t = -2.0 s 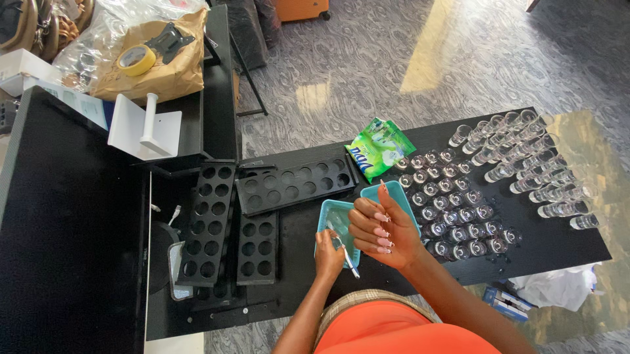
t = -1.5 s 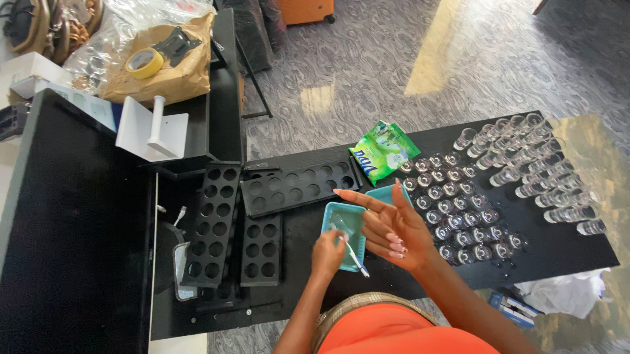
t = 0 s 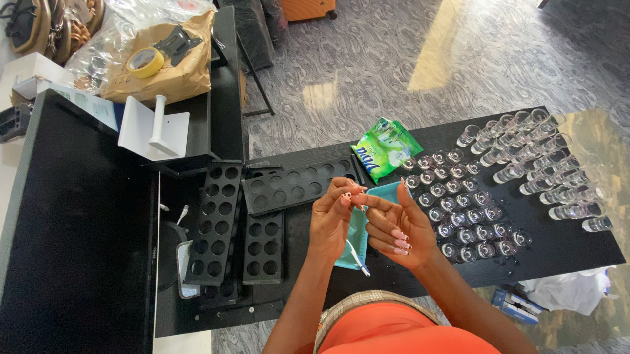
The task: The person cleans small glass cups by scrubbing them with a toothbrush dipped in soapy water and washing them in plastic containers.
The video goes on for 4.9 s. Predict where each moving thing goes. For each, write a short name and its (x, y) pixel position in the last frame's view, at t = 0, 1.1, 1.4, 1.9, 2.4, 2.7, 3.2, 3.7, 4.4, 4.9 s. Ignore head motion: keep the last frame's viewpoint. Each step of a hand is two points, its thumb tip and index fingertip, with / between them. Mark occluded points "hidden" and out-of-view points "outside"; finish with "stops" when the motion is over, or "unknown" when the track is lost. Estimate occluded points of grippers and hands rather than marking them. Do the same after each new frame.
left hand: (346, 199)/(356, 191) (327, 198)/(343, 183) (327, 198)/(345, 184) (328, 198)/(345, 186) (328, 199)/(344, 188) (325, 199)/(342, 189) (314, 208)/(326, 204) stops
right hand: (403, 181)/(357, 201) (398, 183)/(408, 215) (394, 187)/(407, 218) (393, 189)/(405, 220) (402, 205)/(402, 218) (399, 203)/(401, 216) (386, 204)/(393, 214) (386, 205)/(393, 214) (377, 214)/(379, 202) (378, 220)/(374, 204)

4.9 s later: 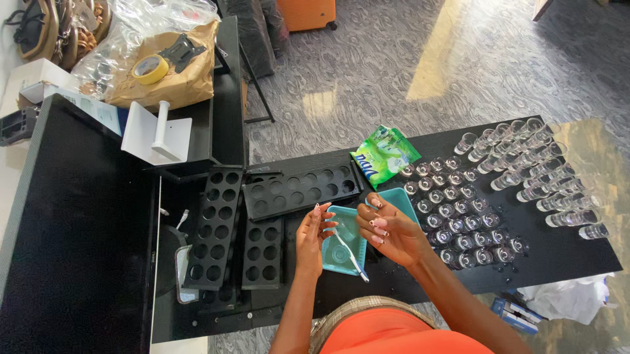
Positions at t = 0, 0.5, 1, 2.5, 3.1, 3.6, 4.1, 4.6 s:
white and blue toothbrush: (351, 256) (351, 256) (351, 256) (351, 256) (353, 253) (367, 223) (365, 228) (363, 227)
left hand: (316, 210)/(329, 207) (317, 212)/(330, 208) (333, 227)/(336, 227) (344, 232)/(343, 217) (340, 232)/(335, 220) (333, 228)/(333, 214) (345, 229)/(347, 216) (350, 223)/(349, 209)
right hand: (379, 221)/(375, 205) (387, 206)/(393, 215) (349, 224)/(348, 214) (347, 238)/(345, 222) (348, 248)/(361, 251) (379, 231)/(385, 235) (375, 238)/(373, 231) (370, 229)/(368, 223)

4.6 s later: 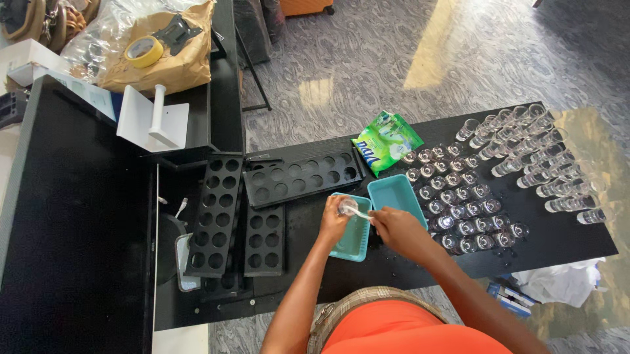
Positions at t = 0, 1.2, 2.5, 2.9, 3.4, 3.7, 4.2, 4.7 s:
white and blue toothbrush: (365, 216) (368, 218) (374, 205) (369, 206) (366, 219) (362, 236) (354, 227) (354, 227)
small clear glass cup: (346, 207) (349, 211) (349, 213) (342, 213) (340, 218) (339, 217) (333, 231) (324, 222)
left hand: (350, 213)/(350, 199) (350, 216)/(352, 205) (354, 219)/(353, 209) (353, 219)/(351, 209) (355, 222)/(346, 215) (354, 221)/(340, 211) (338, 208)/(341, 218) (336, 218)/(325, 210)
right hand: (372, 219)/(370, 213) (378, 225)/(379, 227) (384, 223)/(373, 215) (390, 225)/(382, 219) (371, 225)/(369, 221) (367, 229)/(366, 223) (341, 253)/(341, 228) (353, 261)/(338, 244)

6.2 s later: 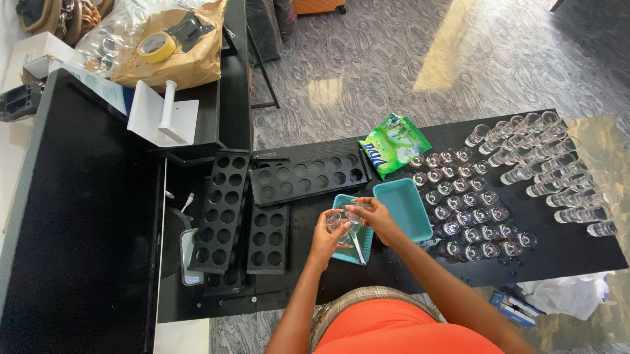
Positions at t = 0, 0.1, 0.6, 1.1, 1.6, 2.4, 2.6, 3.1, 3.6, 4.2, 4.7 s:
small clear glass cup: (335, 224) (333, 223) (328, 232) (331, 232) (333, 231) (339, 231) (341, 249) (339, 249) (339, 229) (348, 226) (381, 216)
small clear glass cup: (356, 213) (357, 208) (348, 215) (348, 216) (350, 214) (361, 231) (364, 236) (360, 241) (392, 214) (379, 209) (416, 201)
left hand: (348, 224)/(340, 212) (345, 224)/(337, 213) (340, 231)/(331, 222) (343, 234)/(334, 223) (346, 233)/(337, 222) (350, 236)/(342, 219) (347, 234)/(347, 235) (343, 230)/(339, 232) (350, 235)/(347, 224) (360, 230)/(355, 221) (394, 216)/(385, 205)
right hand: (353, 206)/(355, 201) (348, 208)/(354, 200) (348, 220)/(353, 208) (350, 221)/(357, 210) (350, 224)/(356, 208) (356, 220)/(355, 224) (356, 218)/(356, 229) (352, 224)/(353, 231) (386, 218)/(400, 206) (380, 223)/(385, 206) (411, 215)/(409, 192)

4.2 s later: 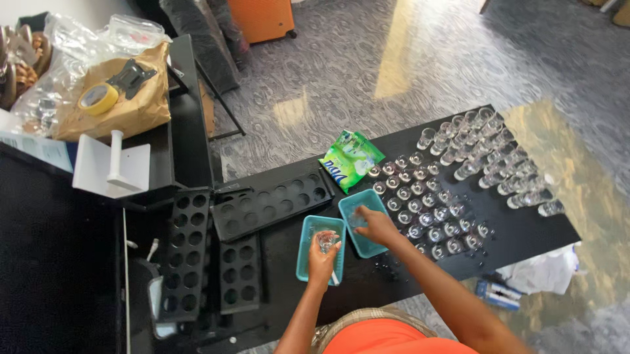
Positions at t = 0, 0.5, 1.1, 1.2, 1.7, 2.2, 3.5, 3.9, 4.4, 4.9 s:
small clear glass cup: (327, 241) (356, 226) (370, 220) (368, 220) (372, 220) (370, 214) (369, 221) (371, 219) (371, 221) (373, 213)
small clear glass cup: (356, 218) (384, 207) (382, 207) (380, 208) (386, 202) (382, 212) (394, 204) (384, 205) (387, 202) (383, 211)
left hand: (339, 243)/(333, 235) (368, 224)/(358, 214) (383, 222)/(369, 208) (382, 221)/(368, 208) (388, 221)/(376, 211) (378, 219)/(366, 209) (383, 224)/(373, 214) (384, 222)/(373, 207) (385, 226)/(377, 213) (381, 223)/(368, 207)
right hand: (359, 232)/(362, 214) (381, 221)/(376, 200) (387, 227)/(373, 204) (390, 226)/(374, 206) (388, 212)/(371, 191) (379, 223)/(376, 205) (391, 215)/(382, 195) (389, 217)/(370, 205) (389, 213)/(380, 197) (379, 222)/(376, 207)

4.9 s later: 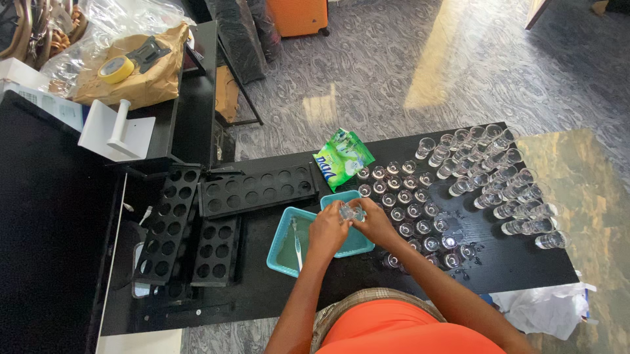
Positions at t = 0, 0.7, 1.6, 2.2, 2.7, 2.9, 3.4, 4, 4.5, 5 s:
small clear glass cup: (345, 211) (338, 211) (342, 223) (340, 213) (343, 219) (344, 218) (321, 215) (323, 224) (321, 243) (321, 243)
small clear glass cup: (357, 211) (352, 212) (358, 213) (362, 213) (354, 219) (356, 220) (354, 232) (352, 239) (347, 246) (344, 242)
left hand: (350, 222)/(341, 204) (336, 218)/(335, 203) (356, 227)/(348, 208) (353, 217)/(342, 208) (355, 228)/(334, 218) (353, 224)/(337, 223) (337, 220)/(330, 213) (335, 223)/(324, 206) (321, 220)/(325, 228) (318, 222)/(326, 234)
right hand: (351, 222)/(351, 207) (346, 224)/(346, 204) (352, 217)/(334, 203) (356, 220)/(357, 199) (350, 229)/(349, 209) (350, 228)/(348, 210) (345, 216)/(348, 221) (343, 218)/(344, 234) (341, 228)/(340, 239) (345, 227)/(337, 240)

